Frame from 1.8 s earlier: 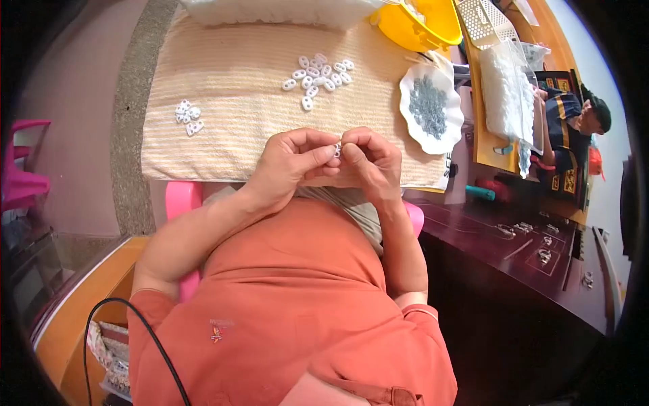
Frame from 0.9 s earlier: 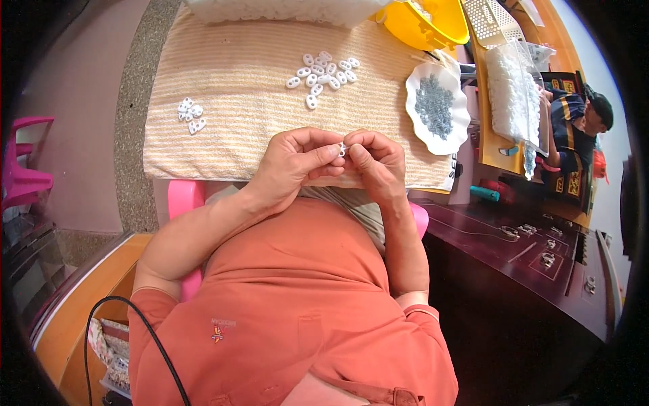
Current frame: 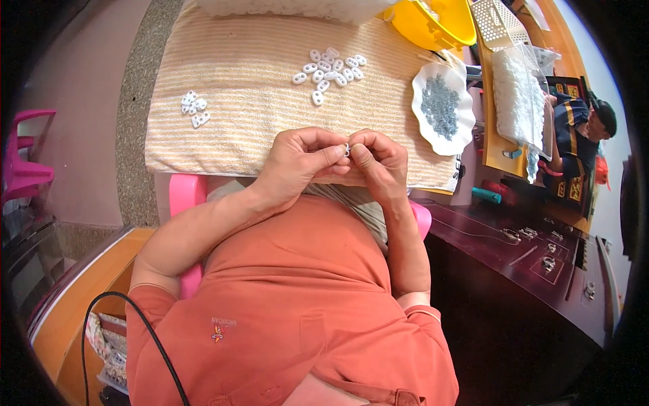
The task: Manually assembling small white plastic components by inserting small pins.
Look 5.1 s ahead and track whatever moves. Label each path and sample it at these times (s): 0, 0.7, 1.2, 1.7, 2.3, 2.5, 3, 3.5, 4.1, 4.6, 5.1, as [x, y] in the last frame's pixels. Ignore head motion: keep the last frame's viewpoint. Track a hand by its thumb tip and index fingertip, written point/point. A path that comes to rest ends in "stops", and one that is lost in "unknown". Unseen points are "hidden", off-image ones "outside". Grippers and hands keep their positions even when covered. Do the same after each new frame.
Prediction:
small white plastic insert: [347, 150] [346, 149] [345, 147] [346, 146] [344, 146] [344, 146] [343, 141] stops
white oval two-hole plastic housing: [317, 97] [317, 97] [317, 97] [317, 97] [317, 97] [317, 97] [315, 99] [347, 106] [343, 105] [341, 112] [348, 116]
left hand: [339, 149]/[346, 142] [338, 147]/[344, 139] [338, 146]/[344, 140] [338, 145]/[343, 138] [338, 145]/[341, 138] [337, 145]/[340, 138] [334, 143]/[339, 133] stops
right hand: [354, 146]/[349, 149] [352, 145]/[347, 148] [351, 145]/[346, 146] [355, 142]/[351, 142] [362, 135]/[358, 135] [351, 118]/[351, 116] [325, 106]/[329, 99] [339, 110]/[340, 102] [360, 113]/[357, 104] [351, 116]/[356, 110] [374, 119]/[369, 109]

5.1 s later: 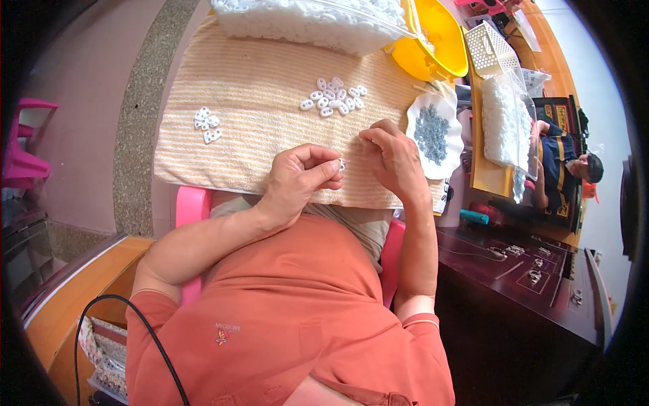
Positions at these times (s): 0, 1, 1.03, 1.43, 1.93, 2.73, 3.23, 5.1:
white oval two-hole plastic housing: [349, 142] [360, 148] [359, 151] [354, 159] [352, 160] [354, 162] [352, 162] [350, 166]
right hand: [372, 145]/[368, 136] [362, 155]/[359, 140] [360, 157]/[358, 142] [354, 166]/[350, 150] [353, 168]/[348, 150] [355, 169]/[349, 151] [353, 170]/[347, 152] [351, 174]/[344, 156]

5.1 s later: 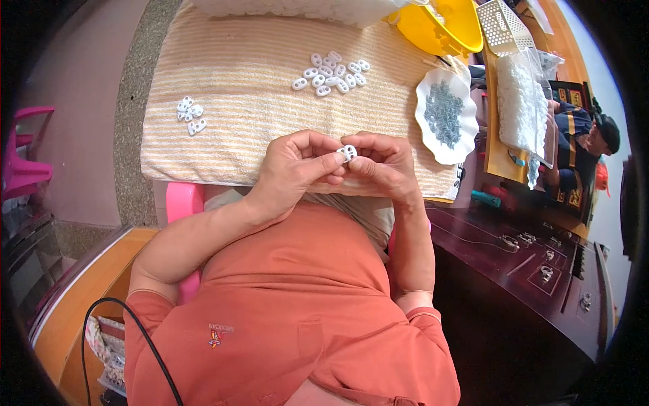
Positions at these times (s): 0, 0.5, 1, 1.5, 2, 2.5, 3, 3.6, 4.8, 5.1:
right hand: [353, 161]/[344, 140] [355, 164]/[346, 144] [351, 175]/[343, 156] [349, 170]/[341, 151] [356, 173]/[353, 161] [463, 50]/[464, 42] [377, 78]/[381, 62] [366, 93]/[364, 77] [418, 153]/[421, 141] [416, 155]/[419, 143]

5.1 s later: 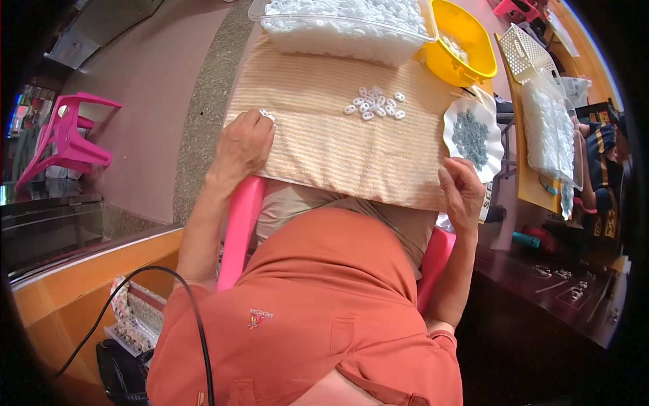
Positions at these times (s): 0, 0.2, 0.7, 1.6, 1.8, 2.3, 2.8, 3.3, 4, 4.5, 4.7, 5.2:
small white plastic insert: hidden hidden [274, 125] [320, 134] [328, 146] [339, 153] [340, 156] [347, 155] hidden hidden hidden [381, 166]
left hand: [270, 129]/[264, 130] [265, 129]/[262, 127] [268, 129]/[270, 127] [314, 140]/[318, 131] [323, 146]/[327, 138] [335, 158]/[336, 155] [336, 163]/[337, 159] [344, 159]/[347, 151] [381, 165]/[384, 160] [378, 167]/[381, 162] [378, 168]/[379, 164] [376, 166]/[383, 159]
right hand: [444, 172]/[447, 162] [443, 173]/[444, 163] [443, 175]/[445, 167] [473, 174]/[478, 166] [471, 166]/[477, 154] [464, 151]/[463, 142] [468, 151]/[465, 145] [471, 153]/[472, 144] [394, 168]/[397, 157] [391, 169]/[394, 158] [390, 171]/[387, 164] [393, 167]/[390, 165]

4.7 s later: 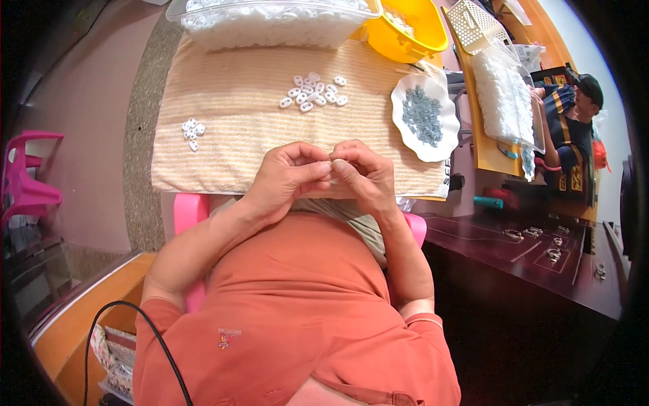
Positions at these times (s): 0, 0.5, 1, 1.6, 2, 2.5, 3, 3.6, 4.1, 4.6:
right hand: [338, 164]/[334, 157] [341, 159]/[337, 157] [338, 161]/[336, 159] [338, 161]/[336, 160] [339, 161]/[337, 162] [339, 163]/[337, 164] [336, 165]/[335, 166] [338, 160]/[335, 160] [351, 160]/[345, 156] outside

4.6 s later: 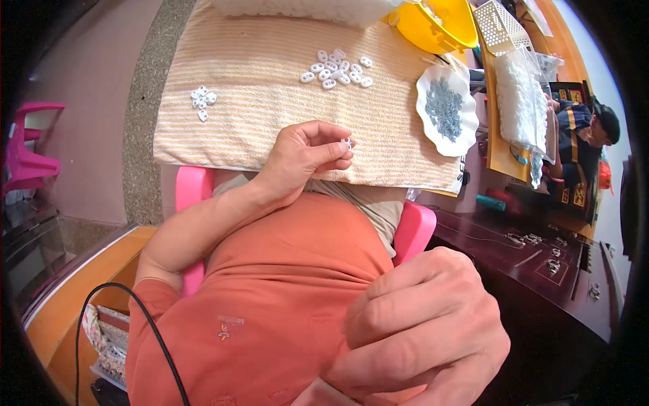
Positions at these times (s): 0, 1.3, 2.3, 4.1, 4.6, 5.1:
white oval two-hole plastic housing: [366, 81] [369, 84] hidden [362, 141] stops
right hand: outside [373, 91]/[373, 82] [367, 99]/[364, 90] [364, 149]/[359, 129] stops

